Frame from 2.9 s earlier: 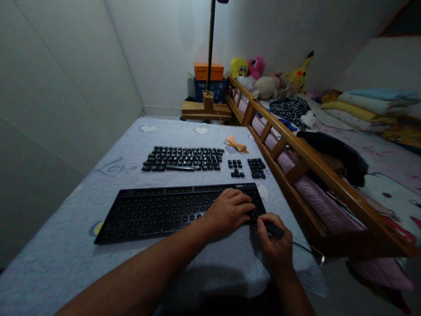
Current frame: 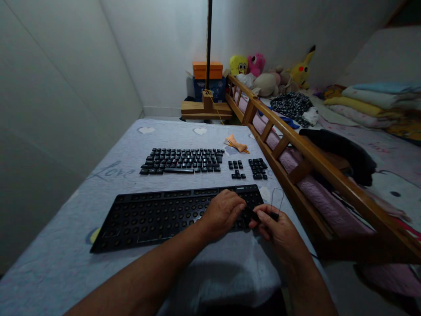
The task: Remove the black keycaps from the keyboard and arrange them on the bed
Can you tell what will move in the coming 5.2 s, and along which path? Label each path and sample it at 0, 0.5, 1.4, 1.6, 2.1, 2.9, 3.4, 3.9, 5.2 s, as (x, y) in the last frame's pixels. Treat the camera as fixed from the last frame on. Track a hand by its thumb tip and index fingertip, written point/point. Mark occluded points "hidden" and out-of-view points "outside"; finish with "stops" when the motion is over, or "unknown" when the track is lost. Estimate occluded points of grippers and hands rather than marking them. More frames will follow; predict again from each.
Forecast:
black wire keycap puller: (274, 214) (291, 201) (277, 176) (277, 176) (277, 176) (275, 176) (275, 176) (277, 175) (270, 193)
black keycap: (254, 215) (267, 190) (269, 173) stops
left hand: (245, 205)/(247, 210) (242, 207)/(248, 207) (243, 208)/(247, 209) (243, 209)/(247, 209) (243, 210)/(246, 210) (243, 211)/(247, 212) (242, 211)/(247, 212) (242, 211)/(247, 212) (244, 222)/(243, 223)
right hand: (257, 210)/(256, 213) (271, 194)/(269, 192) (271, 175)/(270, 175) (271, 175)/(272, 174) (270, 173)/(271, 174) (269, 173)/(270, 175) (270, 173)/(269, 175) (271, 172)/(270, 174) (267, 192)/(267, 191)

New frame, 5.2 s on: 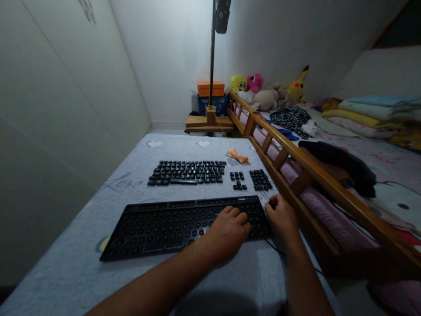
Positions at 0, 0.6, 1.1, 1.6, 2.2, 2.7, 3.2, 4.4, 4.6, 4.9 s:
black wire keycap puller: (272, 204) (272, 209) (270, 210) (272, 211) (272, 209) (270, 213) stops
small orange cleaning brush: (237, 157) (237, 157) (237, 157) (237, 157) (237, 157) (237, 157) (238, 157) (256, 189) (255, 197) (257, 202)
left hand: (246, 233)/(245, 234) (172, 191)/(174, 188) (153, 192)/(151, 193) (150, 199)/(151, 194) (149, 192)/(149, 191) (148, 189)/(148, 189) (149, 189)/(149, 189) (149, 191)/(150, 189) (149, 191)/(150, 188) (148, 200)/(148, 196)
right hand: (268, 203)/(268, 202) (268, 210)/(271, 212) (268, 210)/(271, 212) (269, 212)/(271, 212) (268, 209)/(270, 208) (265, 180)/(264, 181) (250, 163)/(248, 163) (265, 179)/(265, 182) (260, 191)/(259, 193) (256, 201)/(253, 205)

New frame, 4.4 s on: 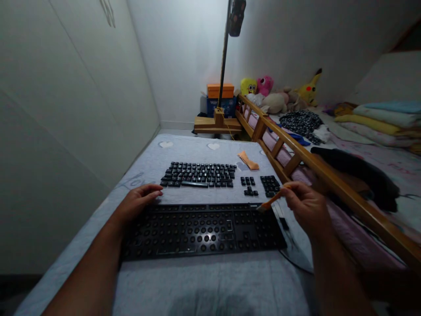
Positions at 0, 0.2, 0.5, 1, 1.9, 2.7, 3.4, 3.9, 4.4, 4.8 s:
small orange cleaning brush: (274, 198) (273, 207) (274, 212) (279, 224) (273, 218) (280, 233) (284, 235) (291, 236) (303, 235) (286, 240)
left hand: (163, 193)/(163, 190) (163, 193)/(162, 190) (162, 202)/(161, 197) (160, 200)/(158, 197) (156, 199)/(156, 197) (149, 195)/(150, 193) stops
right hand: (281, 188)/(281, 190) (276, 200)/(275, 202) (271, 210)/(267, 214) (272, 215)/(272, 225) (268, 218)/(263, 218) (274, 225)/(274, 235) (278, 226)/(277, 238) (287, 229)/(280, 235) (298, 230)/(289, 233) (284, 233)/(276, 237)

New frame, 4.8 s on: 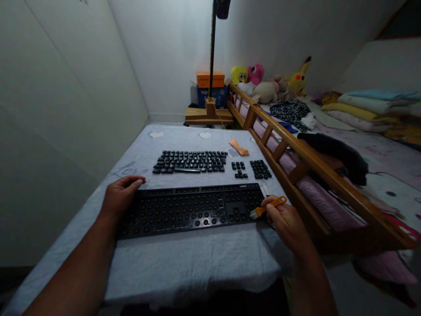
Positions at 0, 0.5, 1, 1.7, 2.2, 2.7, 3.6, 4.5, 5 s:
small orange cleaning brush: (268, 207) (275, 206) (274, 206) (277, 207) (275, 203) (283, 200) (269, 198) (266, 193) (267, 195)
right hand: (268, 204)/(262, 209) (274, 203)/(267, 207) (272, 203)/(266, 207) (276, 204)/(270, 206) (274, 201)/(267, 202) (278, 199)/(271, 200) (264, 199)/(259, 196) (260, 189)/(258, 195) (262, 188)/(260, 197)

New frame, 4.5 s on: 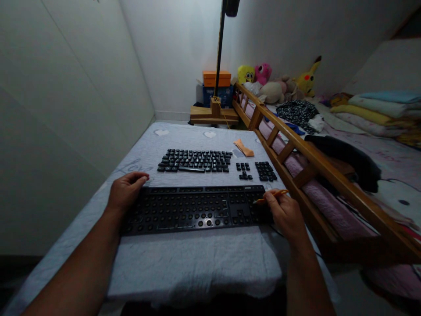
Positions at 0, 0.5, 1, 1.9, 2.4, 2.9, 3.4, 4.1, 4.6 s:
right hand: (266, 192)/(262, 198) (268, 191)/(264, 200) (269, 193)/(266, 202) (270, 191)/(266, 195) (273, 190)/(268, 195) (272, 190)/(268, 196) (272, 191)/(268, 198) (276, 192)/(272, 201) (277, 193)/(273, 203)

